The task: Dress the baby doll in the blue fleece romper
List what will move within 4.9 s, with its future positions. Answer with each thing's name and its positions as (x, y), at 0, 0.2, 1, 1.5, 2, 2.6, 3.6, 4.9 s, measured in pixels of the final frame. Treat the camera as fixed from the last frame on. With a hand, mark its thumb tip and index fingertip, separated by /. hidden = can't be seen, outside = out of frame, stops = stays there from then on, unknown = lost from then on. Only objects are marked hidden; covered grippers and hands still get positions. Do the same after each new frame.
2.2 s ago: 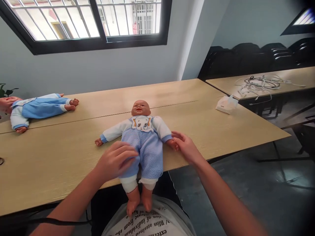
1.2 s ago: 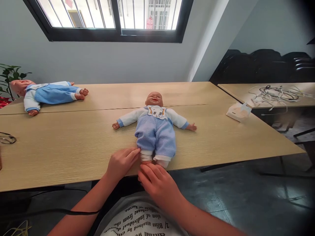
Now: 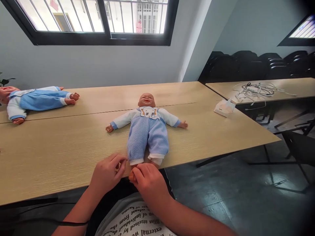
baby doll in white top: (148, 126) (148, 125) (146, 127) (147, 128) (148, 127) (148, 127) (175, 103) (198, 88)
baby doll in white top: (31, 100) (31, 100) (31, 100) (31, 100) (31, 100) (31, 100) hidden (41, 93)
blue fleece romper: (41, 100) (41, 100) (41, 100) (41, 100) (41, 100) (41, 100) hidden (48, 93)
blue fleece romper: (148, 134) (148, 133) (146, 135) (147, 137) (148, 137) (148, 139) (169, 105) (191, 89)
left hand: (125, 163)/(127, 163) (145, 176)/(147, 171) (150, 176)/(151, 172) (151, 179)/(152, 175) (135, 122)/(134, 120) (135, 111)/(135, 108) (139, 108)/(138, 106) (75, 96)/(68, 93)
right hand: (132, 176)/(133, 176) (153, 172)/(152, 167) (161, 167)/(160, 166) (167, 162)/(164, 163) unknown

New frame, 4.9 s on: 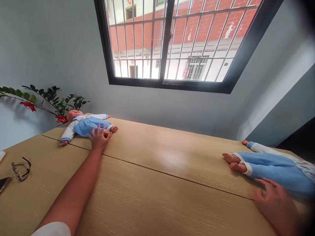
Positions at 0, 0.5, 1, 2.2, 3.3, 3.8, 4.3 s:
baby doll in white top: (86, 125) (86, 125) (93, 148) outside (150, 225) (153, 233) (156, 217)
blue fleece romper: (91, 127) (91, 127) (100, 154) outside outside outside outside
left hand: (110, 132)/(106, 127) (112, 139)/(112, 137) (122, 182)/(123, 174) (141, 189)/(144, 175) (123, 232)/(126, 217) outside unknown

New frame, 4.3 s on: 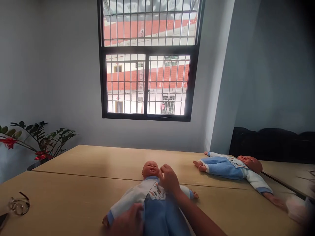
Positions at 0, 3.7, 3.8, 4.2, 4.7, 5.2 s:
baby doll in white top: (155, 200) (152, 190) stops
blue fleece romper: (161, 214) (176, 234) outside outside outside outside
right hand: (159, 172)/(156, 174) outside unknown

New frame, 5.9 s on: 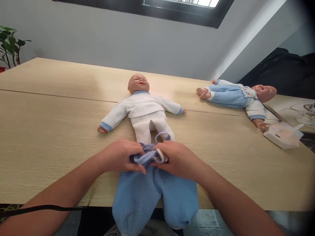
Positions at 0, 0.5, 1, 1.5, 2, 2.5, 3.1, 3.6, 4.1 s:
baby doll in white top: (146, 113) (146, 113) (146, 113) (146, 113) (146, 113) (146, 113) (144, 112) (143, 107) (143, 108)
blue fleece romper: (155, 184) (147, 179) (149, 181) (157, 172) (157, 179) (161, 192) (169, 198) (161, 190) (156, 186)
left hand: (146, 170)/(144, 157) (135, 153)/(141, 154) (141, 149)/(146, 150) (143, 153)/(149, 152) (143, 187)/(150, 171) (147, 232)/(170, 198) (155, 218)/(179, 204) (154, 206)/(159, 202) (136, 170)/(144, 165)
right hand: (152, 165)/(155, 156) (162, 159)/(164, 152) (151, 171)/(151, 149) (159, 158)/(152, 146) (168, 181)/(151, 166) unknown

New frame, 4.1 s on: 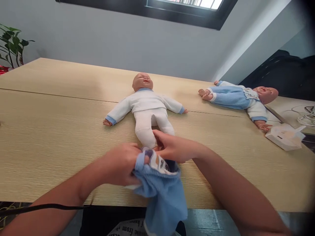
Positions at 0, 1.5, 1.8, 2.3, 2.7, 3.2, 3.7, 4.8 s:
blue fleece romper: (162, 186) (148, 152) (155, 135) (156, 139) (152, 148) (159, 157) (165, 158) (164, 154)
left hand: (142, 170)/(150, 165) (138, 142)/(136, 128) (133, 142)/(126, 126) (143, 168)/(135, 162) (135, 176)/(133, 164) (163, 139)/(157, 137) unknown
right hand: (152, 157)/(148, 143) (159, 119)/(146, 133) (172, 113)/(166, 109) (177, 115)/(168, 106) (169, 137)/(164, 122) (172, 142)/(174, 136) (177, 137)/(169, 137) (170, 146)/(170, 148)

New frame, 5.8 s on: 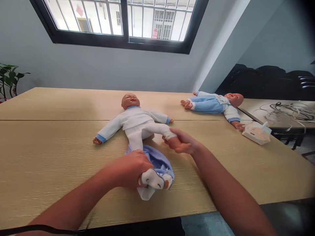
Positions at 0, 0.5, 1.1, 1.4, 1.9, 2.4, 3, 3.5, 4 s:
baby doll in white top: (139, 123) (139, 123) (139, 123) (138, 123) (138, 124) (143, 128) (142, 128) (141, 130) (140, 130)
blue fleece romper: (155, 172) (152, 164) (153, 153) (153, 152) (152, 146) (155, 143) (158, 154) (153, 153) (153, 150)
left hand: (146, 179)/(144, 178) (148, 165)/(151, 150) (149, 160)/(151, 154) (147, 156)/(151, 148) (151, 158)/(152, 148) (165, 175)/(165, 166) (144, 143)/(145, 137) (136, 139)/(143, 142) (138, 154)/(133, 151)

